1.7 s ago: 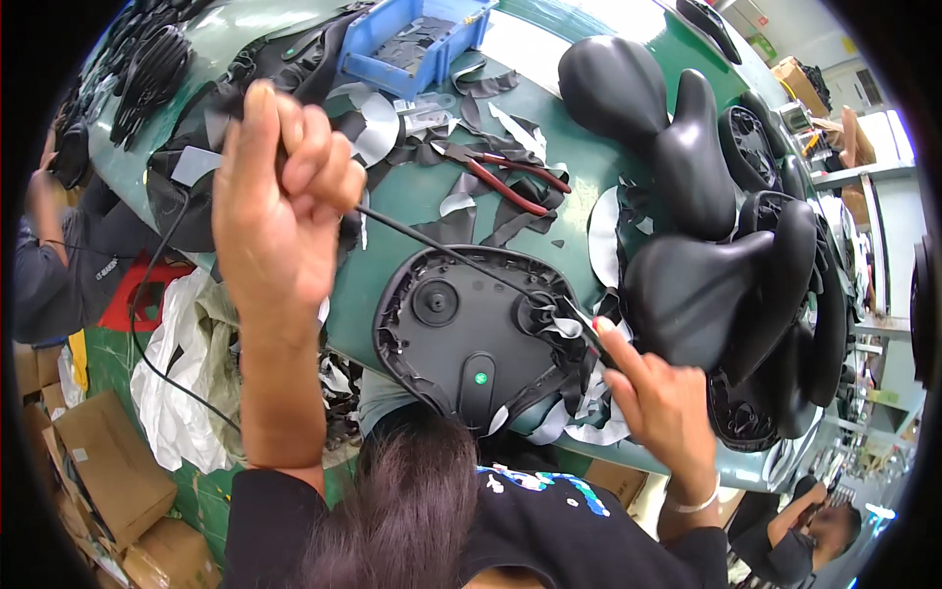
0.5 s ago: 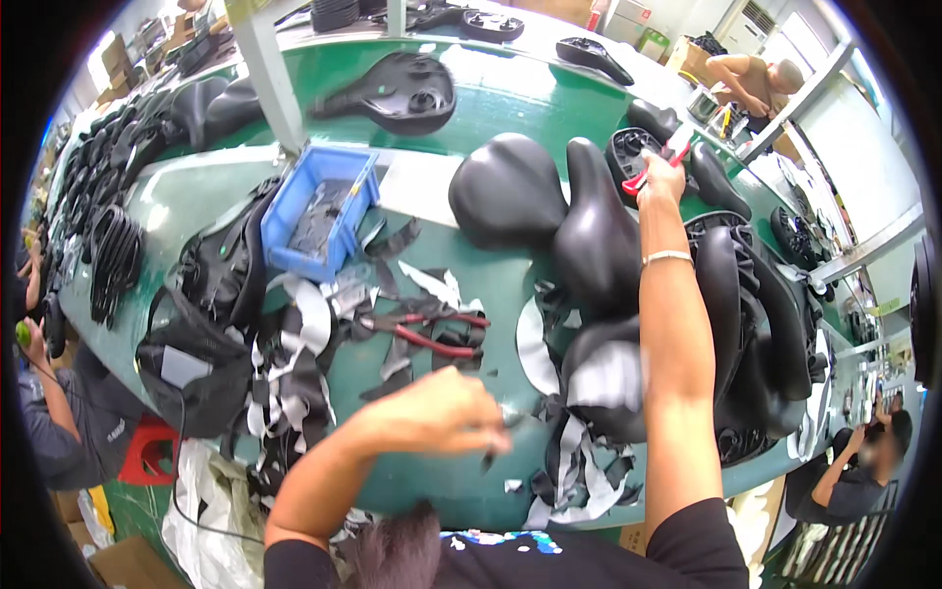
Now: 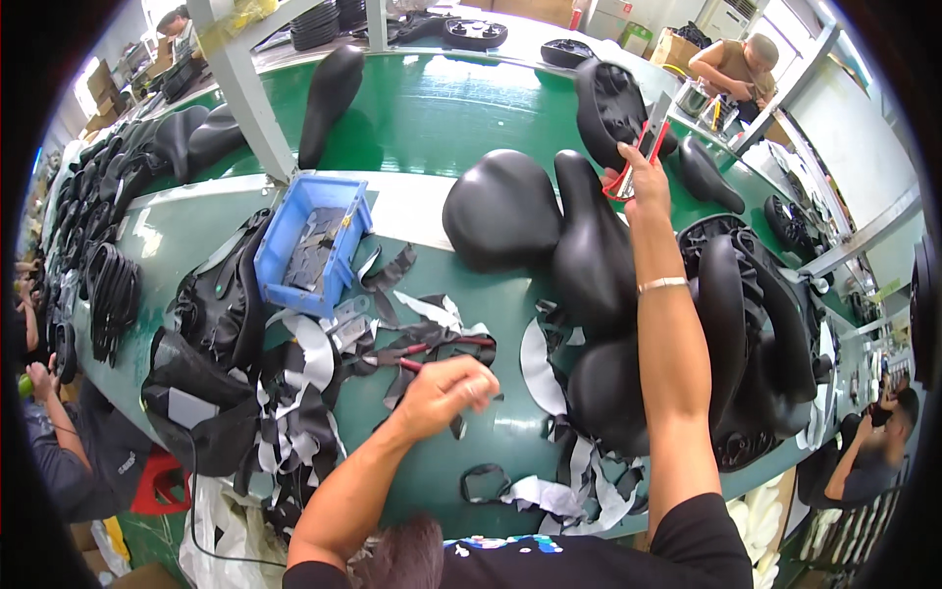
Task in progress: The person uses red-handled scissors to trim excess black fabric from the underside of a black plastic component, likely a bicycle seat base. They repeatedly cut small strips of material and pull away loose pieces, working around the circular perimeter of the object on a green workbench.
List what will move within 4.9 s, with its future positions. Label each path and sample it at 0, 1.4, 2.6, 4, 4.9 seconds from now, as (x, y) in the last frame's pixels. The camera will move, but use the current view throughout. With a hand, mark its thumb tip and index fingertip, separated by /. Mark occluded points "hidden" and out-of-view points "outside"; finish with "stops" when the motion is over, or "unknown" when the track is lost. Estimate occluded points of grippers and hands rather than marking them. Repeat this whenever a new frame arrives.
red utility knife: (642, 152) (518, 431) (545, 459) (591, 515) (630, 109)
black bicycle saddle: (609, 110) (441, 480) (454, 447) (416, 51) (416, 51)
black bicycle saddle: (644, 152) (644, 152) (644, 152) (644, 152) (590, 90)
black fabric strip: hidden hidden (473, 387) (340, 430) hidden
left hand: (486, 383)/(498, 390) (391, 455)/(379, 432) (440, 364)/(425, 384) (199, 418)/(234, 429) (509, 394)/(501, 371)
right hand: (634, 149)/(641, 151) (526, 455)/(541, 401) (560, 483)/(551, 445) (591, 540)/(596, 501) (623, 85)/(621, 95)

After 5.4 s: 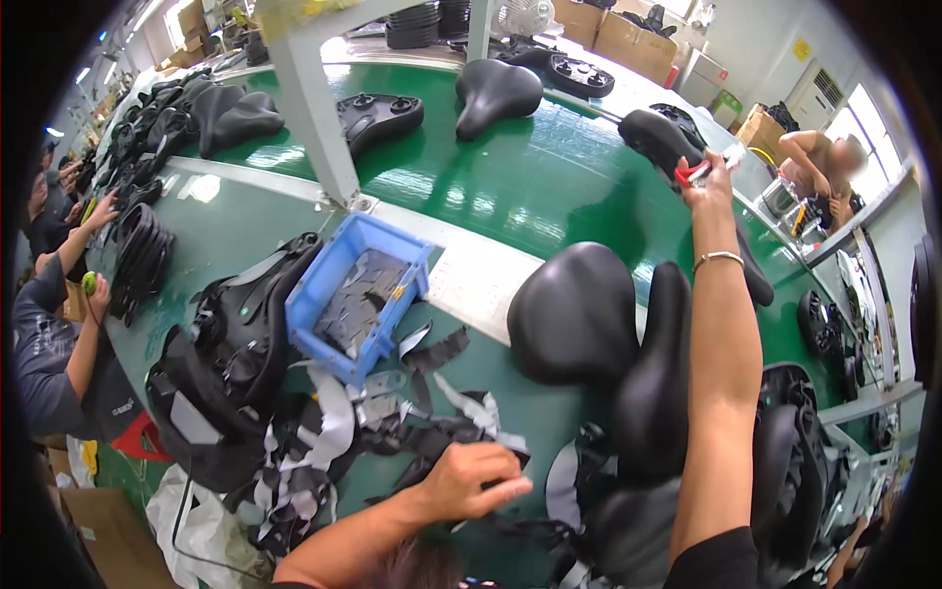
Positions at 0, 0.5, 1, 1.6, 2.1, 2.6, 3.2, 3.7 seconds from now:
red utility knife: (704, 169) outside (573, 554) (576, 570) (544, 555) (538, 583) (555, 529) (583, 573)
black bicycle saddle: (659, 143) (436, 524) (445, 555) (425, 564) (438, 578) outside (467, 522) (367, 119)
black fabric strip: hidden hidden hidden hidden (474, 519) (415, 553) (451, 511) (231, 527)
left hand: (522, 485)/(512, 477) (353, 449)/(401, 432) (453, 503)/(458, 469) (387, 527)/(391, 499) (490, 543)/(476, 533) (416, 539)/(435, 547) (378, 466)/(418, 498) (147, 493)/(161, 504)
right hand: (704, 146)/(706, 152) outside (574, 565)/(554, 553) (539, 587)/(562, 560) (526, 577)/(549, 538) outside/(547, 577) (575, 553)/(560, 527) outside/(591, 561)

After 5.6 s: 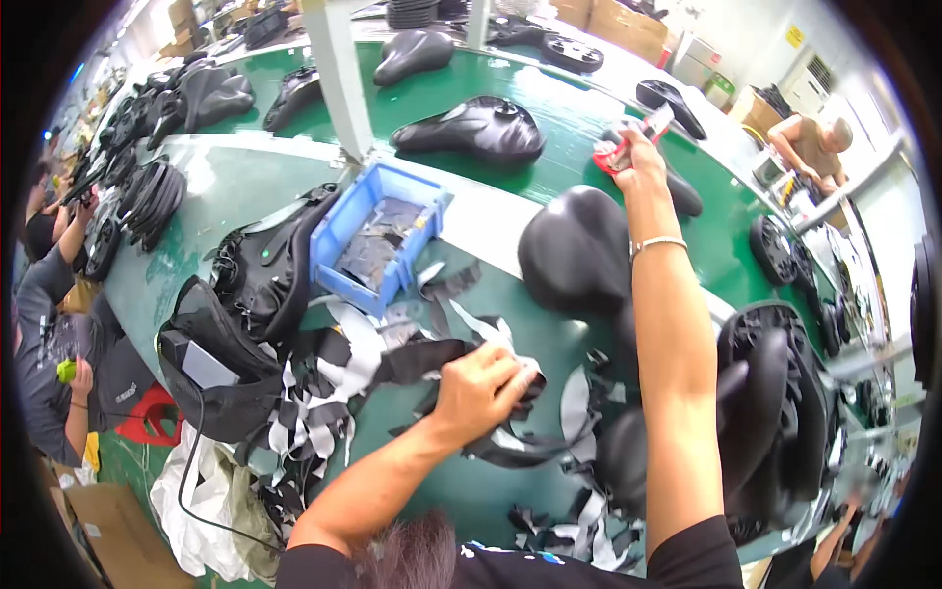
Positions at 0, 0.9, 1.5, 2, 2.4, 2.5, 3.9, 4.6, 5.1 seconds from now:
red utility knife: (630, 144) (631, 148) (681, 177) (584, 506) (587, 482) (570, 495) (575, 513) (565, 504) (582, 496)
black bicycle saddle: (677, 188) (659, 161) (599, 126) (462, 470) (467, 487) (462, 490) (483, 538) (475, 505) (488, 493)
black fabric strip: hidden hidden hidden hidden hidden hidden (523, 502) (495, 405) (495, 480)
left hand: (534, 361)/(525, 357) (537, 366)/(529, 362) (486, 335)/(483, 330) (422, 415)/(426, 393) (474, 413)/(477, 400) (461, 417)/(460, 404) (485, 468)/(469, 497) (492, 358)/(488, 408) (510, 450)/(486, 450)
right hand: (633, 126)/(644, 125) (636, 130)/(633, 134) (675, 150)/(676, 132) (554, 539)/(570, 503) (598, 504)/(568, 480) (583, 526)/(568, 495) (581, 544)/(578, 511) (567, 532)/(580, 493) (593, 521)/(593, 485)

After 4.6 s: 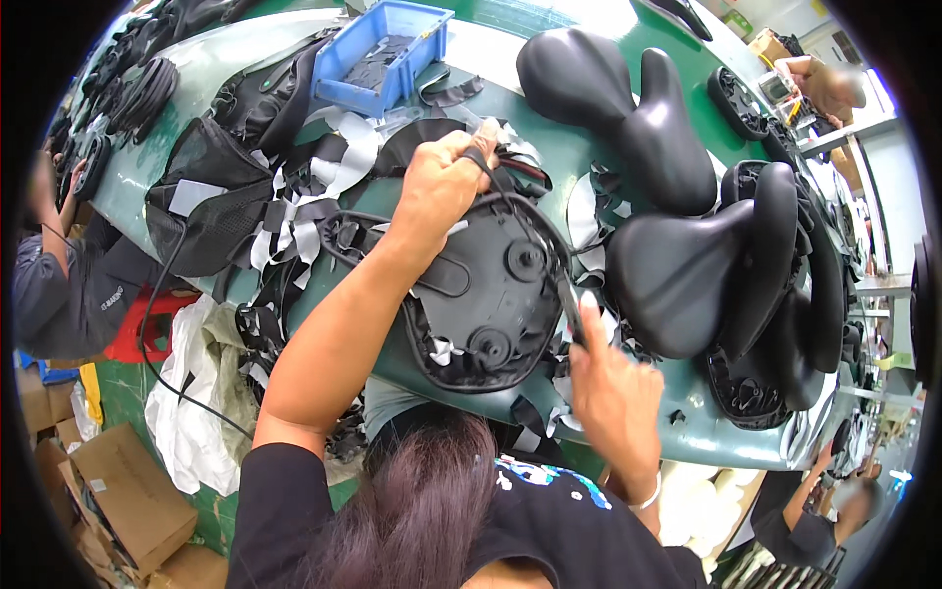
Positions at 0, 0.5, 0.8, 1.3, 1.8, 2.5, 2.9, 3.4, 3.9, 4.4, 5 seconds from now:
red utility knife: (574, 312) (593, 303) (590, 340) (602, 305) (619, 306) (645, 239) (635, 286) (586, 354) (592, 262) (534, 366) (649, 195)
black bicycle saddle: (474, 292) (488, 285) (475, 285) (475, 285) (527, 350) (480, 342) (484, 360) (487, 344) (487, 344) (469, 310) (454, 245)
black fabric strip: (493, 177) (494, 277) (475, 172) (163, 277) hidden hidden hidden hidden hidden hidden hidden
black and white fabric strip: hidden hidden hidden hidden (600, 353) (600, 353) (550, 290) (470, 206) hidden hidden hidden
left hand: (489, 122)/(486, 182) (510, 236)/(483, 239) (475, 155)/(474, 178) (177, 205)/(190, 225) (518, 262)/(534, 245) (456, 271)/(459, 246) (535, 288)/(525, 279) (442, 172)/(445, 171) (454, 330)/(485, 292) (497, 352)/(507, 342) (426, 158)/(411, 185)
right hand: (578, 351)/(591, 297) (606, 338)/(604, 286) (603, 365)/(601, 319) (631, 341)/(605, 293) (655, 352)/(630, 296) (616, 278)/(630, 233) (617, 320)/(639, 255) (592, 397)/(600, 339) (568, 299)/(617, 240) (555, 393)/(517, 361) (626, 218)/(642, 182)

